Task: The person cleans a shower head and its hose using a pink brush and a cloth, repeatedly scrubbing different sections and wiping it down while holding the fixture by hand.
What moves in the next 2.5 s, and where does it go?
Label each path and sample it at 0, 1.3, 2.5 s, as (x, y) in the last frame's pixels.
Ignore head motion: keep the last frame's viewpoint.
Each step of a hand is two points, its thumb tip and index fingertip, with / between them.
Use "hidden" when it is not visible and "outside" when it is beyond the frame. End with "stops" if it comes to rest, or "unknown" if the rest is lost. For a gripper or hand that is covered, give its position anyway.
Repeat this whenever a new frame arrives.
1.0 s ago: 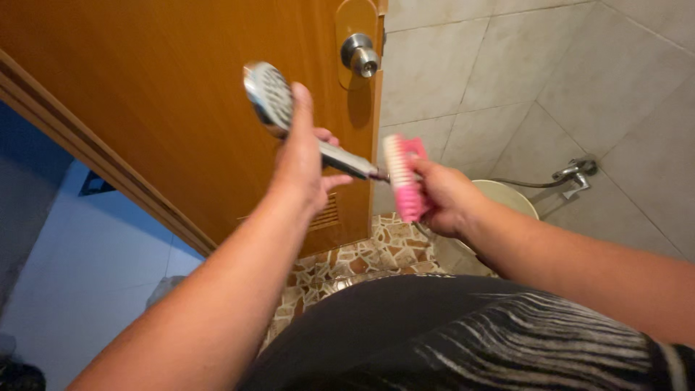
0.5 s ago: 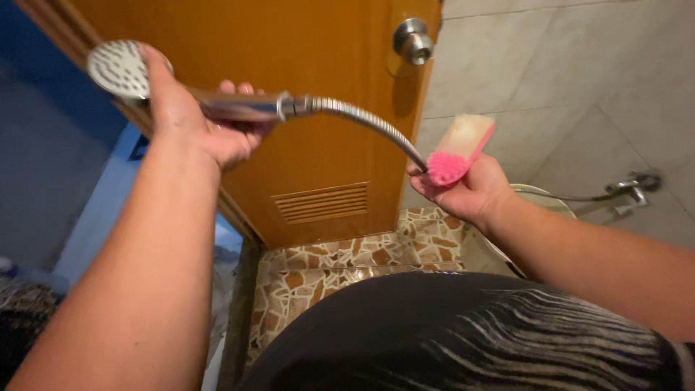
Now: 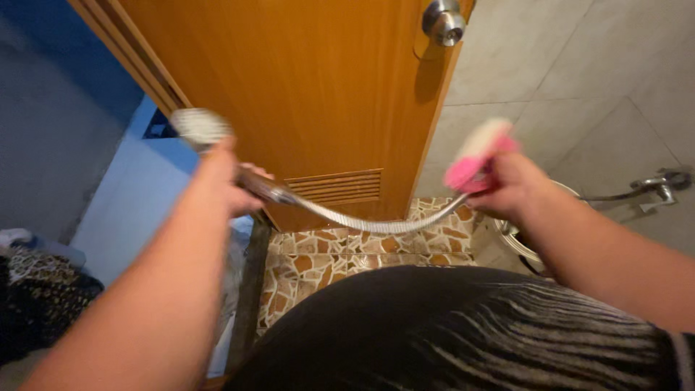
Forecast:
chrome shower head with hose: (241, 176) (408, 153) (437, 158)
pink scrub brush: (481, 155) (452, 125) (478, 123)
left hand: (225, 138)/(245, 162) (396, 129)/(421, 161) (436, 137)/(452, 154)
right hand: (480, 153)/(471, 151) (435, 147)/(464, 133) (487, 146)/(505, 135)

